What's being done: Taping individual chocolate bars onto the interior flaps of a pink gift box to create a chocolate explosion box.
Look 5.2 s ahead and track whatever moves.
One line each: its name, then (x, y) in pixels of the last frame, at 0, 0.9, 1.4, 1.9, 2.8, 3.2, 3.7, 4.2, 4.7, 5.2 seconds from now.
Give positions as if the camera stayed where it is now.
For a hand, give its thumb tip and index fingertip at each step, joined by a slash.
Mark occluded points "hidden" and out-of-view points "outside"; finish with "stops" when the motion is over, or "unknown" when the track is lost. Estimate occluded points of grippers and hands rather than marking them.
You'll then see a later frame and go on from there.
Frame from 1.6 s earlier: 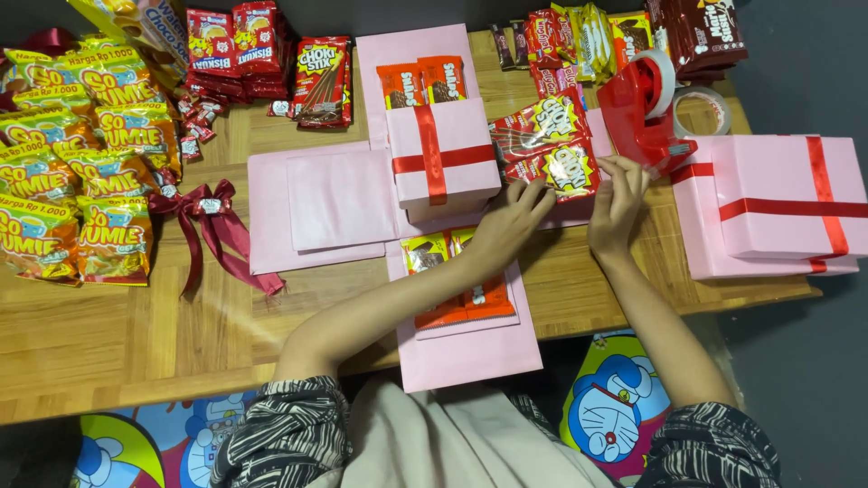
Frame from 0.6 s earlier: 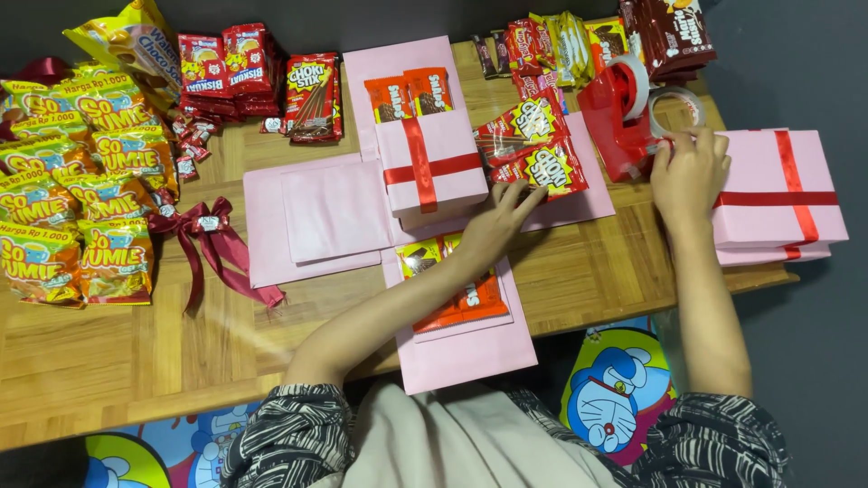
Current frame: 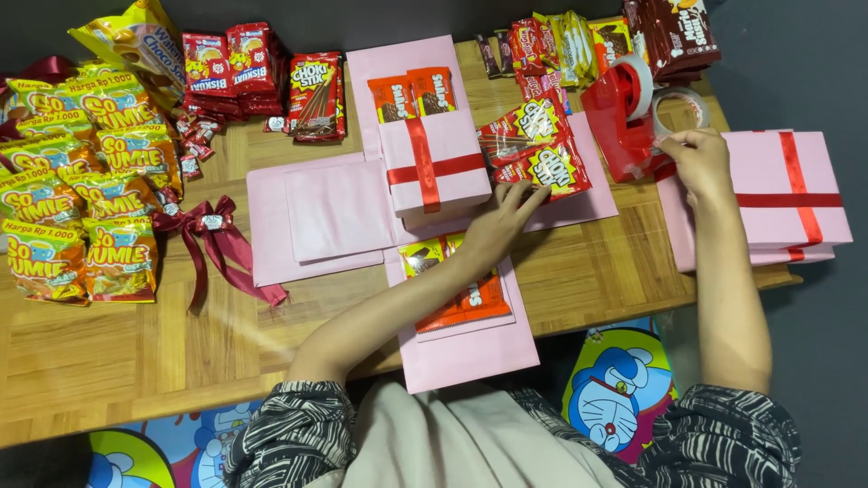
piece of clear tape: hidden (660, 159) (638, 174) (596, 200) (578, 196) (571, 196) (567, 194) (568, 194) stops
left hand: (489, 218)/(545, 187) (485, 221)/(545, 187) (487, 220)/(544, 187) (532, 221)/(544, 189) (531, 221)/(541, 191) (531, 222)/(541, 191) (529, 219)/(542, 190) (532, 224)/(542, 194) (532, 221)/(542, 192) (526, 215)/(543, 191)
right hand: (658, 136)/(661, 141) (665, 159)/(663, 158) (638, 184)/(650, 173) (594, 207)/(598, 190) (578, 197)/(616, 155) (573, 198)/(614, 158) (568, 196)/(605, 157) (569, 198)/(603, 161) (570, 205)/(616, 163) (577, 197)/(620, 155)

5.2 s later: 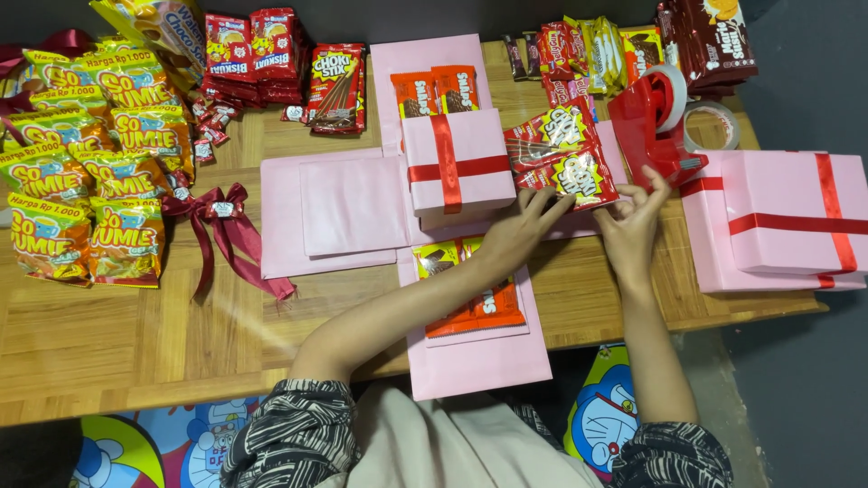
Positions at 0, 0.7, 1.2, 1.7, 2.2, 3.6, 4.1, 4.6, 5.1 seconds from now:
piece of clear tape: hidden hidden hidden hidden (695, 165) (595, 195) (605, 200) (618, 198) (631, 195)
left hand: (547, 223)/(568, 198) (556, 232)/(569, 200) (508, 223)/(573, 194) (508, 222)/(575, 194) (510, 222)/(573, 194) (553, 219)/(575, 198) (580, 197)/(606, 182) (575, 181)/(608, 154) (578, 178)/(606, 151)
right hand: (601, 208)/(651, 166) (618, 215)/(593, 192) (708, 156)/(705, 152) (696, 147)/(695, 154) (697, 164)/(699, 167) (597, 189)/(635, 163) (602, 184)/(650, 155) (608, 189)/(658, 160) (631, 189)/(680, 183)

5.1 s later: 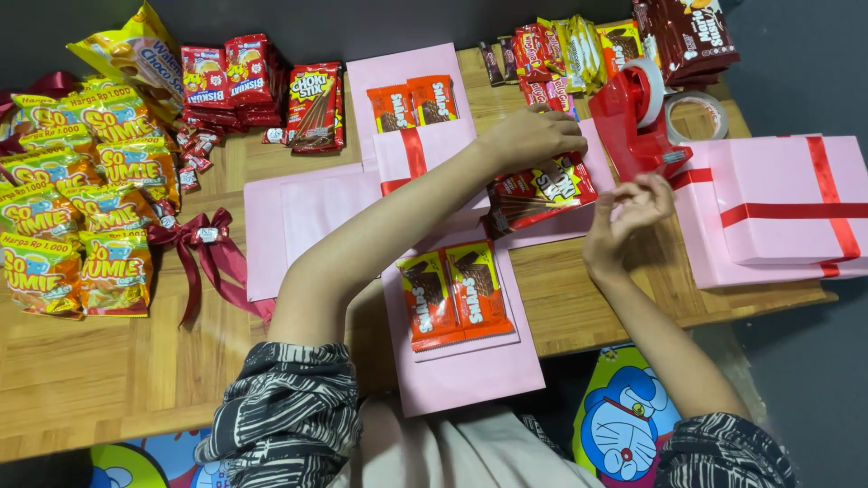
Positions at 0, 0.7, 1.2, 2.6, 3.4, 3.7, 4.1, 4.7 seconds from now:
piece of clear tape: (605, 194) (528, 234) (531, 227) (527, 227) (535, 229) (533, 227) hidden hidden
right hand: (605, 188)/(654, 179) (523, 236)/(551, 209) (526, 228)/(551, 231) (523, 230)/(538, 237) (534, 232)/(568, 221) (531, 228)/(566, 215) (561, 224)/(572, 216) (559, 237)/(536, 222)

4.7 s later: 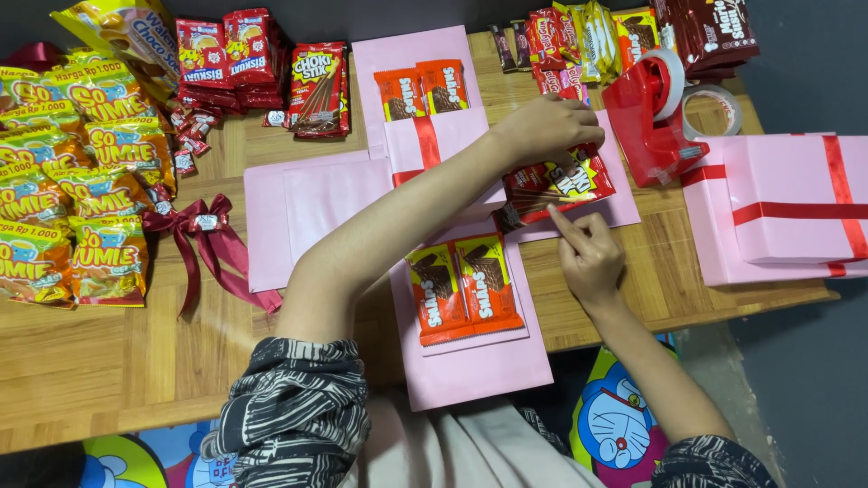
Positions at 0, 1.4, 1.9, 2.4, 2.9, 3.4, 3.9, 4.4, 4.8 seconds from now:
left hand: (571, 173)/(597, 142) (564, 180)/(590, 116) (558, 194)/(576, 165) (558, 217)/(576, 170) (532, 213)/(587, 171) stops
right hand: (571, 231)/(550, 215) (597, 189)/(590, 173) (608, 190)/(606, 187) (624, 189)/(627, 177) (702, 141)/(706, 133) (691, 140)/(690, 144) (690, 136)/(686, 140) (698, 153)/(696, 158) (698, 154)/(698, 164)

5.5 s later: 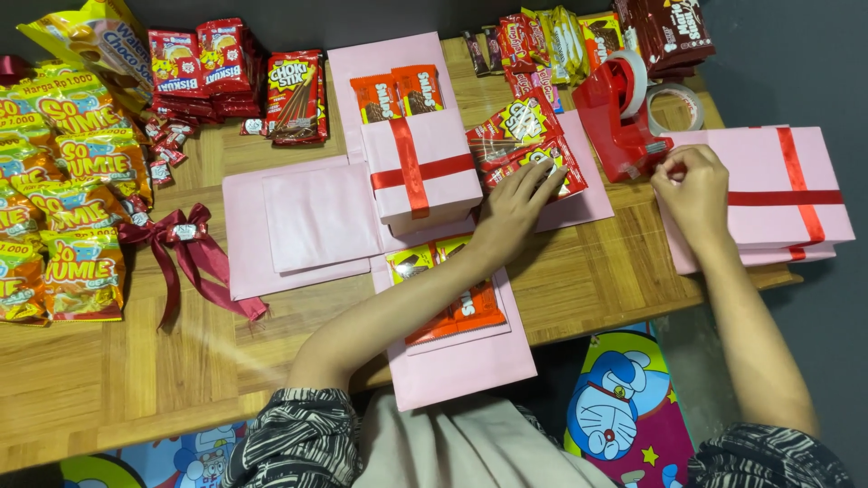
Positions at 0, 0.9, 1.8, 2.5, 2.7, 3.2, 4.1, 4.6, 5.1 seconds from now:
piece of clear tape: (658, 168) (524, 97) (518, 105) (515, 106) (509, 96) hidden hidden hidden hidden
left hand: (511, 210)/(560, 171) (525, 199)/(556, 172) (528, 198)/(558, 171) (528, 193)/(558, 170) (526, 195)/(559, 170) (518, 196)/(559, 169) (518, 194)/(560, 169) stops
right hand: (666, 172)/(664, 174) (516, 91)/(519, 83) (514, 97)/(520, 95) (509, 98)/(518, 102) (500, 86)/(535, 114) (641, 80)/(644, 93) (659, 121)/(663, 125) (666, 145)/(664, 145) (669, 154)/(664, 151)

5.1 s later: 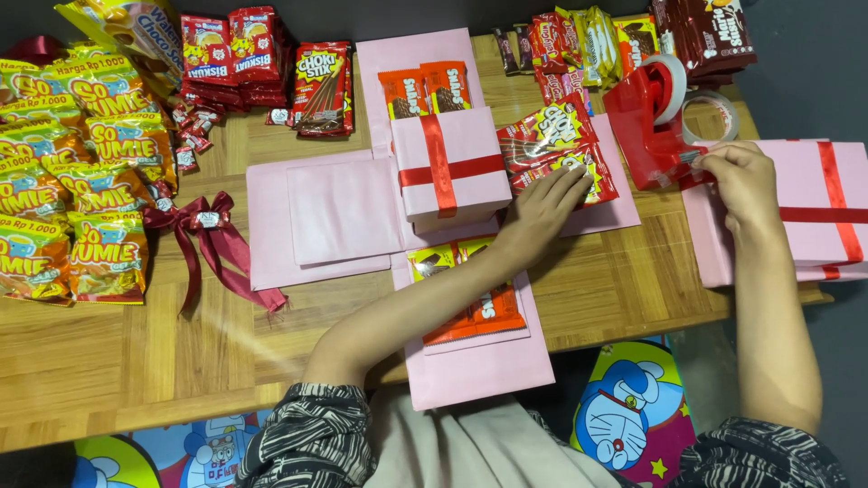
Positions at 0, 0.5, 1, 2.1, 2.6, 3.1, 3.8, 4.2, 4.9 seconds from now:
piece of clear tape: (693, 160) (692, 162) (692, 164) (691, 164) (690, 167) (630, 136) (501, 124) stops
left hand: (550, 197)/(590, 175) (549, 198)/(589, 174) (546, 199)/(589, 174) (552, 196)/(589, 174) (556, 194)/(589, 174) (554, 196)/(591, 176) (573, 196)/(582, 194) (575, 195)/(581, 196) (540, 217)/(560, 208)
right hand: (702, 165)/(697, 162) (698, 167)/(697, 163) (699, 166)/(698, 168) (696, 167)/(697, 162) (699, 168)/(697, 169) (629, 136)/(636, 134) (497, 119)/(502, 119) (502, 125)/(507, 121) (499, 127)/(504, 124)

